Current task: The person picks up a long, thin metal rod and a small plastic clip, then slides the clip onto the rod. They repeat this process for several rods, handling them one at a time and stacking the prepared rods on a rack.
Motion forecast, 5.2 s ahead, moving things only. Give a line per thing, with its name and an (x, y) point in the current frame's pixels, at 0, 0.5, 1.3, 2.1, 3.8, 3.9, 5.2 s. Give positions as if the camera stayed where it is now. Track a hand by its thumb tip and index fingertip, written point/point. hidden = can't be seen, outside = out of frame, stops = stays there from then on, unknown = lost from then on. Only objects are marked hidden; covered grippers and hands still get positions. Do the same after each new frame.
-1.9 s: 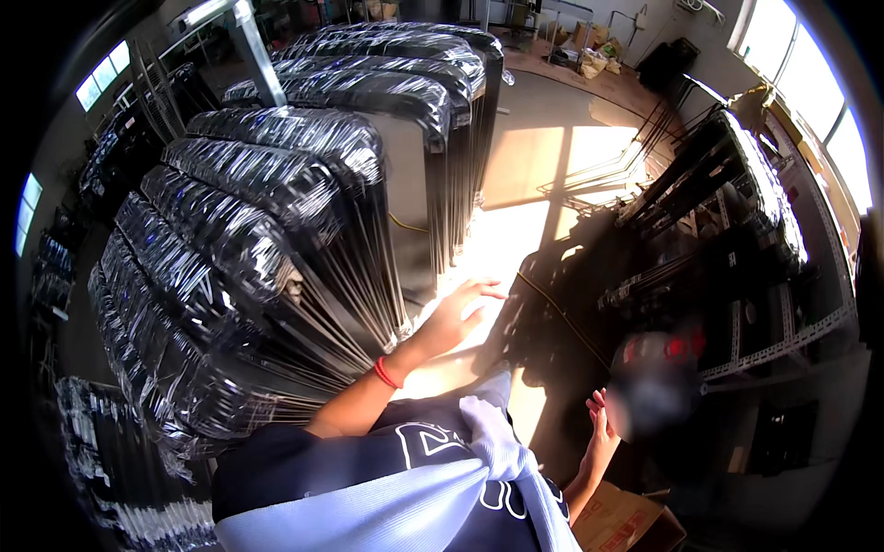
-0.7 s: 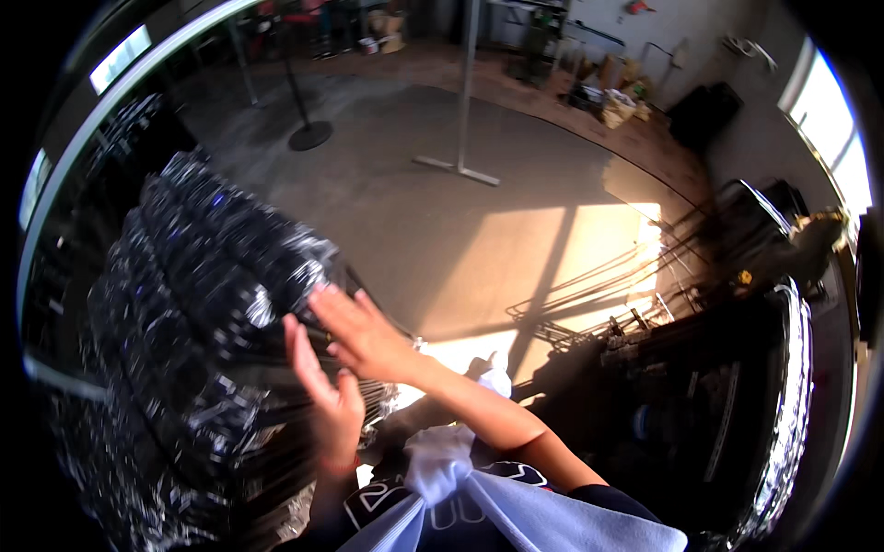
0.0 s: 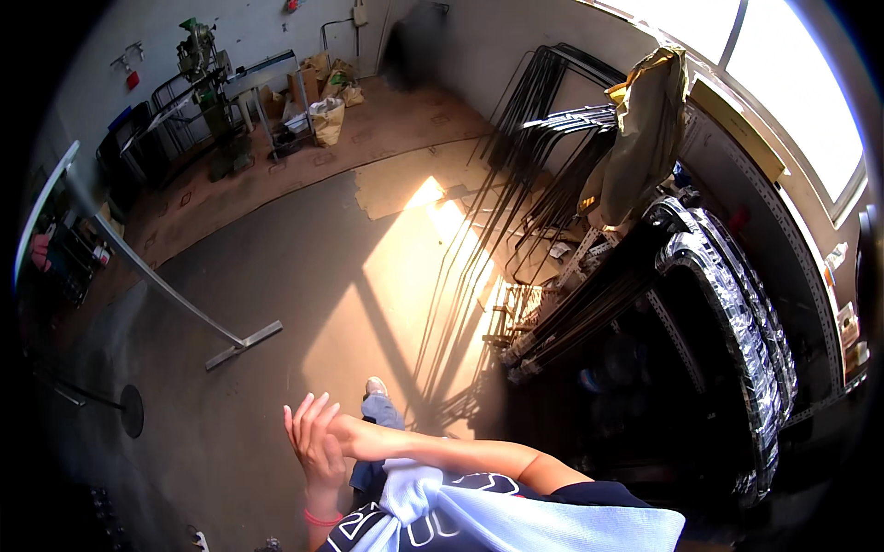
left hand: (333, 432)/(334, 408) (369, 188)/(381, 187) (453, 117)/(464, 119) (422, 89)/(431, 95) (261, 95)/(261, 97) (257, 96)/(258, 96) (170, 115)/(173, 115)
right hand: (328, 450)/(313, 444) (373, 180)/(376, 157) (470, 134)/(468, 132) (434, 104)/(434, 102) (264, 105)/(260, 109) (262, 109)/(259, 113) (185, 107)/(184, 109)

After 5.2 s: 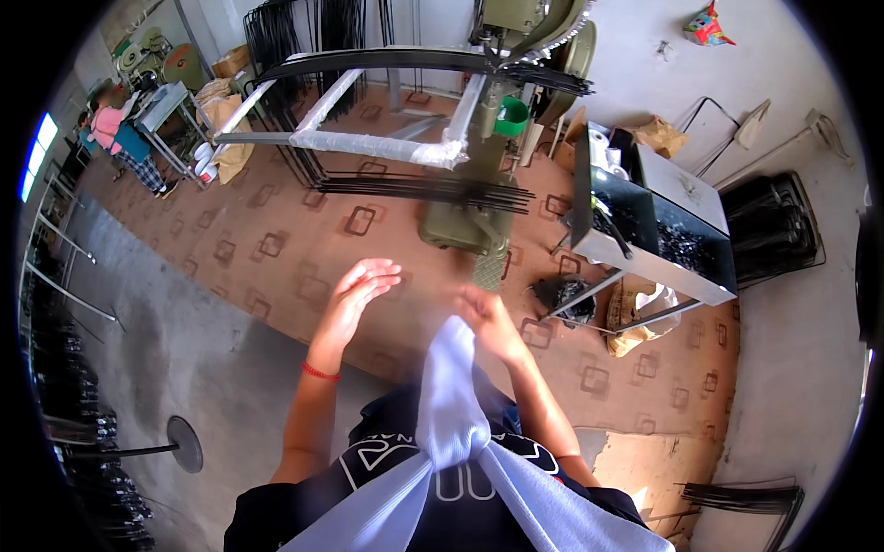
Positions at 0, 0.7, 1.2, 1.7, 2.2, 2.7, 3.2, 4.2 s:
left hand: (374, 279)/(387, 266) (363, 158)/(371, 151) (369, 93)/(382, 91) (389, 79)/(404, 71) (385, 82)/(395, 77) (390, 72)/(393, 80) (389, 76)/(394, 79) (421, 80)/(429, 87)
right hand: (454, 298)/(444, 288) (434, 67)/(428, 70) (455, 67)/(450, 65) (465, 70)/(458, 69) (460, 75)/(462, 81) (456, 75)/(453, 81) (453, 77)/(459, 79) (401, 107)/(395, 108)

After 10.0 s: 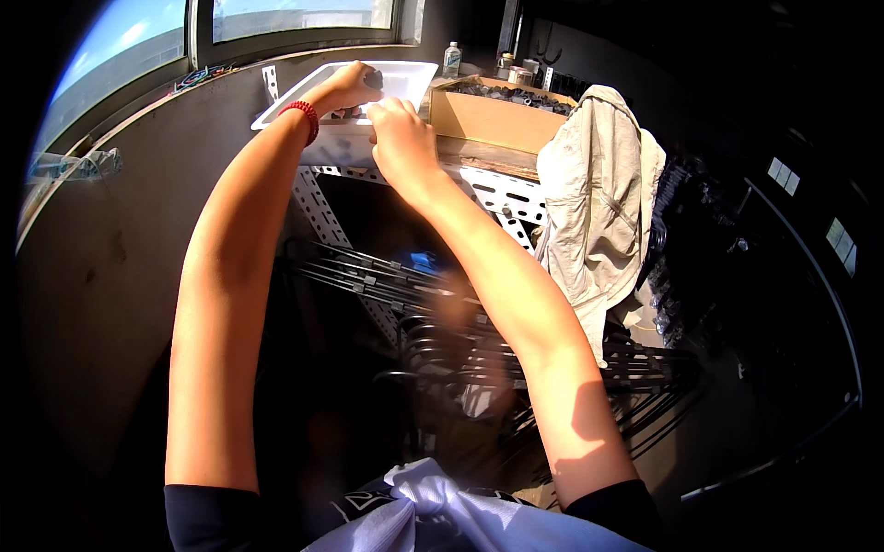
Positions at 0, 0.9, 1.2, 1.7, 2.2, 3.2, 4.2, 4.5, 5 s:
white translucent plastic bin: (352, 108) (332, 134) (332, 134) (332, 134) (332, 134) hidden hidden hidden hidden
handful of black plastic clips: (370, 80) (306, 324) (295, 422) (259, 530) outside outside outside (282, 540) (278, 544)
small black plastic clip: hidden hidden hidden (231, 468) (241, 466) (262, 462) (285, 501) stops
black U-shaped metal rod: hidden hidden hidden hidden hidden (207, 551) (249, 544) stops
left hand: (381, 94)/(371, 91) (276, 292)/(290, 291) (258, 401)/(269, 398) (231, 514)/(235, 512) outside/(217, 545) outside outside (290, 543)/(256, 508) (284, 544)/(256, 511)
right hand: (384, 133)/(376, 122) (309, 307)/(324, 283) (294, 425)/(291, 416) (228, 472)/(218, 464) (223, 463)/(218, 455) (267, 460)/(255, 458) (283, 503)/(281, 500) (291, 512)/(289, 506) (289, 514)/(288, 508)

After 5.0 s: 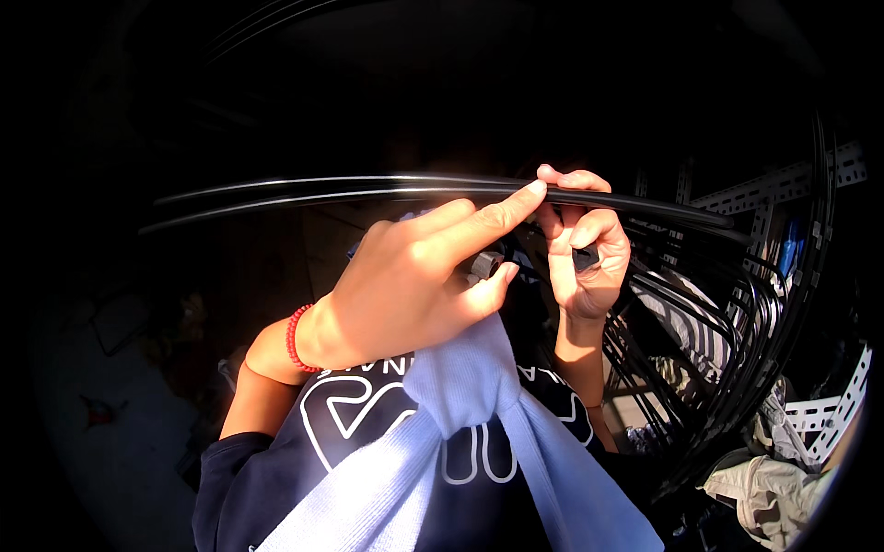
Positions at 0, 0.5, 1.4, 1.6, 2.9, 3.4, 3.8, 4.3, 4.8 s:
handful of black plastic clips: (485, 265) (442, 263) (379, 260) (333, 266) (237, 231) (271, 236) (284, 248) (301, 223) (300, 196)
small black plastic clip: (586, 257) (592, 268) (585, 268) (579, 253) (575, 298) (296, 191) (299, 186) (324, 159) (335, 138)
black U-shaped metal rod: (428, 195) (432, 211) (460, 204) (506, 195) (294, 184) (281, 188) (281, 191) (301, 164) (307, 143)
black U-shaped metal rod: (428, 178) (432, 191) (461, 190) (505, 183) hidden hidden hidden hidden hidden
left hand: (486, 267)/(532, 186) (456, 268)/(510, 201) (417, 260)/(414, 242) (320, 211)/(348, 205) (205, 210)/(224, 184) (241, 197)/(266, 173) (254, 194)/(284, 172) (275, 175)/(311, 151) (283, 154)/(313, 142)
right hand: (580, 276)/(573, 244) (584, 260)/(574, 260) (574, 268)/(566, 255) (594, 261)/(556, 235) (575, 296)/(569, 273) (287, 195)/(302, 181) (289, 187)/(308, 178) (316, 161)/(353, 166) (322, 137)/(359, 143)

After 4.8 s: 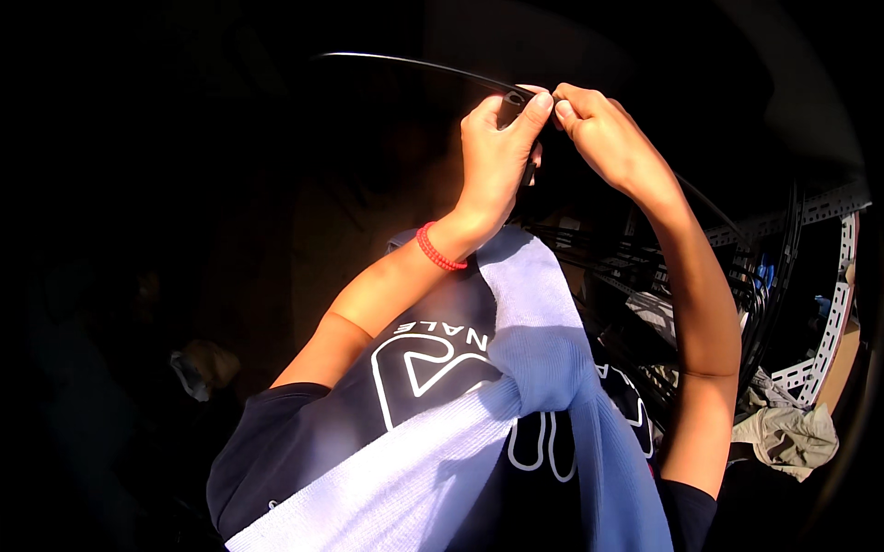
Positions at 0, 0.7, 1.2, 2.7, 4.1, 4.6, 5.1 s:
handful of black plastic clips: (519, 138) (484, 113) (484, 113) (616, 218) (609, 222) stops
small black plastic clip: (555, 108) (554, 98) (548, 96) (518, 148) (489, 149) (474, 158) (470, 153)
small black plastic clip: hidden hidden hidden (727, 240) (708, 232) stops
black U-shaped metal rod: (539, 99) (519, 85) (520, 85) (640, 191) (630, 189) (621, 195) (619, 194)
left hand: (548, 96)/(549, 101) (466, 59)/(490, 70) (462, 59)/(488, 68) (638, 172)/(645, 189) (627, 171)/(627, 197) (624, 181)/(623, 206) (629, 180)/(628, 206)
right hand: (558, 102)/(563, 121) (563, 99)/(581, 123) (553, 94)/(559, 113) (751, 234)/(722, 224) (712, 234)/(713, 233) stops

